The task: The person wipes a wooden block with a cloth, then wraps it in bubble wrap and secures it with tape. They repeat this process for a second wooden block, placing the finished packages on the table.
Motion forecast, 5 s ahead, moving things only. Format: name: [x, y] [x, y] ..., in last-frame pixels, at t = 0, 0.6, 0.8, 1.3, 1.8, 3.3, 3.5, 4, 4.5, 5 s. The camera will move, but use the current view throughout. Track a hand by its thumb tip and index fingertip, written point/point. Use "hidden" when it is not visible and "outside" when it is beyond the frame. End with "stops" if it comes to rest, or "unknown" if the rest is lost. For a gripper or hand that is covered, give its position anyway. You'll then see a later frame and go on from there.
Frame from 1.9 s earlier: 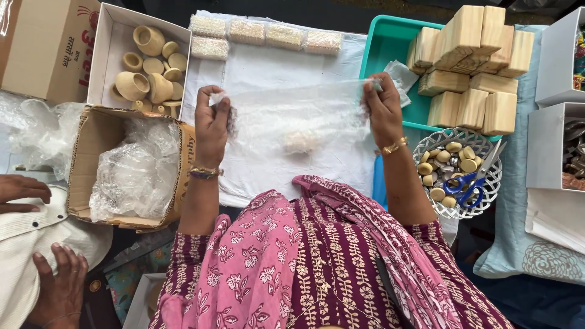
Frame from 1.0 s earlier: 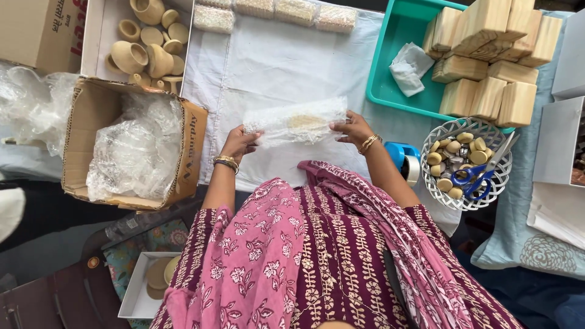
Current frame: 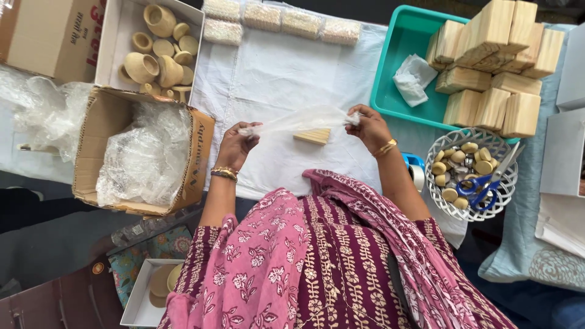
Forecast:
bubble wrap sheet: [302, 119] [310, 119] [317, 138] [338, 111] [331, 106] [336, 155] [343, 157] [341, 162] [358, 165] [328, 94]
blue-handled scissors: [489, 182] [489, 182] [489, 182] [489, 182] [489, 182] [380, 186] [372, 186] [371, 185] [358, 191] [469, 174]
left hand: [253, 131]/[251, 127] [255, 136]/[254, 138] [264, 142]/[270, 129] [331, 128]/[331, 133] [321, 123]/[337, 109] [325, 195]/[365, 155] [329, 196]/[370, 160] [331, 196]/[366, 155] [334, 210]/[373, 182] [341, 159]/[354, 106]
right hand: [353, 118]/[350, 112] [366, 103]/[375, 102] [374, 110]/[379, 107] [377, 111]/[402, 69] [470, 161]/[475, 156] [386, 224]/[375, 186] [378, 221]/[367, 187] [374, 217]/[368, 188] [360, 222]/[357, 195] [457, 191]/[477, 184]

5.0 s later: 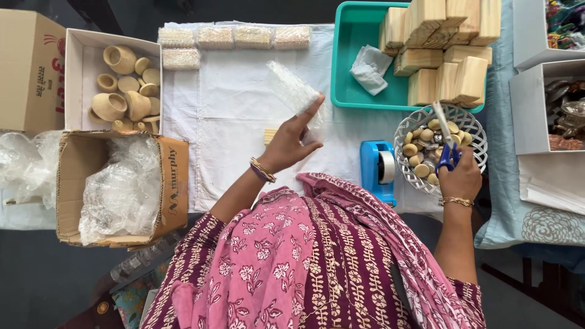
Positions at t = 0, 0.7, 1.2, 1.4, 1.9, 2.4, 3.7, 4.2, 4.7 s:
bubble wrap sheet: [294, 91] [319, 99] [327, 115] [302, 115] [266, 142] [265, 154] [104, 250] [91, 254] [224, 130]
bubble wrap offcut: hidden [432, 138] [416, 149] [416, 149] [416, 149] outside [8, 199] hidden hidden
left hand: [321, 151]/[321, 97] [329, 123]/[323, 90] [322, 140]/[321, 124] [291, 130]/[293, 118] [250, 145]/[252, 135] [256, 159]/[259, 149] [114, 249]/[98, 250] [103, 253]/[90, 251] [214, 139]/[201, 124]
right hand: [441, 161]/[457, 149] [417, 153]/[443, 133] [335, 131]/[333, 124] [328, 116]/[324, 114] [322, 99]/[325, 90] [335, 34]/[359, 1] [148, 171]/[139, 170] [130, 178]/[120, 176] [236, 132]/[239, 130]

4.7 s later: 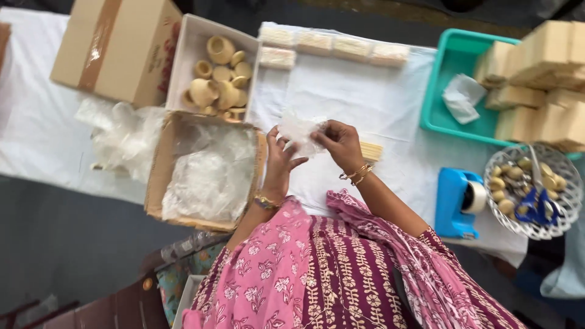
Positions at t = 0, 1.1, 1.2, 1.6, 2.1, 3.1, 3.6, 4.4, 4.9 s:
bubble wrap sheet: [302, 133] [343, 122] [341, 117] [328, 120] [329, 128] [310, 132] [338, 125] [350, 130] [351, 129]
small ridged wooden block: [368, 151] [368, 151] [368, 151] [368, 151] [368, 151] [357, 144] [374, 133] [353, 151] [356, 152]
left hand: [295, 140]/[282, 124] [331, 131]/[332, 132] [329, 130]/[328, 136] [283, 124]/[283, 126] [291, 134]/[295, 138] [337, 132]/[314, 117] [348, 181]/[362, 141] [332, 136]/[326, 116] [336, 177]/[340, 170]
right hand: [311, 137]/[314, 136] [354, 140]/[356, 134] [353, 137]/[362, 126] [372, 137]/[376, 116] [368, 125]/[367, 123] [362, 161]/[368, 142] [377, 156]/[385, 135] [363, 168]/[360, 135] [370, 180]/[356, 157]

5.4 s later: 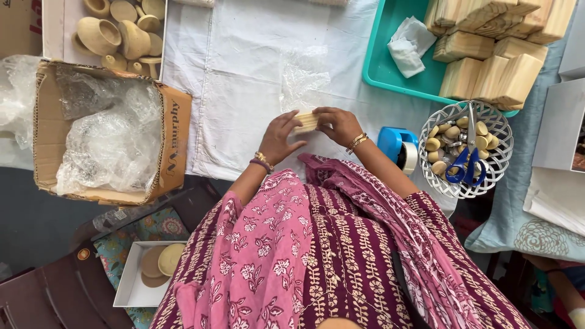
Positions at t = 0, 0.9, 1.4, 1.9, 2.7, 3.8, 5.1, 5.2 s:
bubble wrap sheet: [303, 87] [306, 85] [308, 85] [310, 88] [308, 86] [301, 78] [302, 67] [302, 68]
small ridged wooden block: [307, 122] [310, 120] [310, 121] [309, 123] [312, 115] [303, 96] [302, 66] [302, 68]
left hand: [305, 141]/[299, 124] [307, 133]/[310, 117] [304, 132]/[304, 119] [300, 141]/[313, 129] [302, 120]/[307, 116] [298, 98]/[291, 90] [291, 71]/[290, 58] [291, 70]/[291, 54]
right hand: [317, 128]/[320, 127] [320, 130]/[317, 120] [320, 126]/[321, 120] [321, 123]/[322, 119] [317, 129]/[314, 118] [313, 89]/[310, 85] [309, 68]/[311, 60] [309, 70]/[311, 59]

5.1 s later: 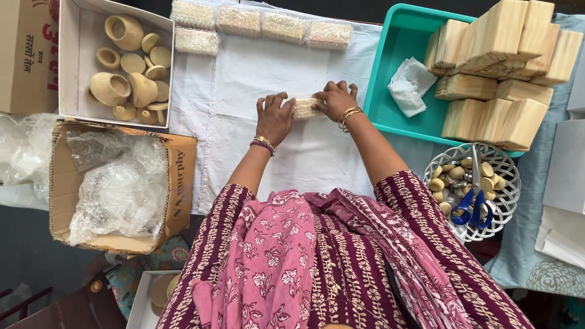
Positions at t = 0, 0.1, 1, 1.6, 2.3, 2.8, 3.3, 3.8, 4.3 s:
bubble wrap sheet: [305, 107] [305, 108] [310, 131] [310, 121] [314, 114] [318, 111] [321, 107] stops
small ridged wooden block: [305, 108] [305, 109] [310, 131] [310, 121] [314, 114] [318, 111] [321, 107] stops
left hand: [295, 112]/[294, 100] [295, 112]/[294, 97] [305, 149]/[306, 123] [305, 131]/[306, 117] [304, 117]/[304, 116] [302, 122]/[311, 113] [304, 115]/[313, 108] stops
right hand: [312, 108]/[314, 99] [312, 110]/[314, 99] [319, 129]/[318, 118] [321, 127]/[318, 121] [324, 112]/[323, 111] [331, 119]/[327, 118] [432, 202]/[434, 200] [414, 214]/[417, 216] [410, 240]/[410, 239]

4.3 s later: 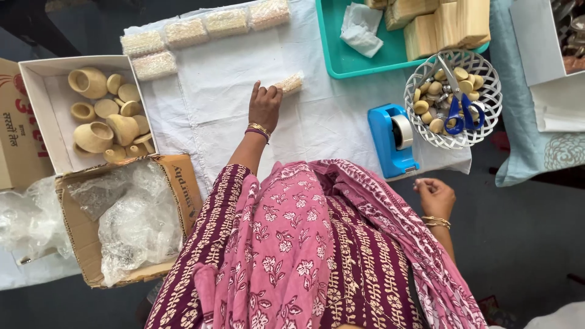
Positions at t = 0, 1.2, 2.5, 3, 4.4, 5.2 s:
bubble wrap sheet: [287, 86] [282, 89] [280, 87] [279, 85] [275, 83] [283, 86]
small ridged wooden block: [287, 86] [282, 89] [280, 87] [279, 85] [275, 83] [283, 86]
left hand: [273, 96]/[280, 88] [275, 100]/[278, 94] [269, 103]/[259, 87] [267, 101]/[267, 96] [264, 96]/[261, 94] [273, 105]/[266, 82]
right hand: [418, 177]/[419, 178] [288, 84]/[292, 86] [394, 131]/[399, 129] [407, 153]/[412, 154] [271, 94]/[273, 97] [283, 100]/[288, 100]

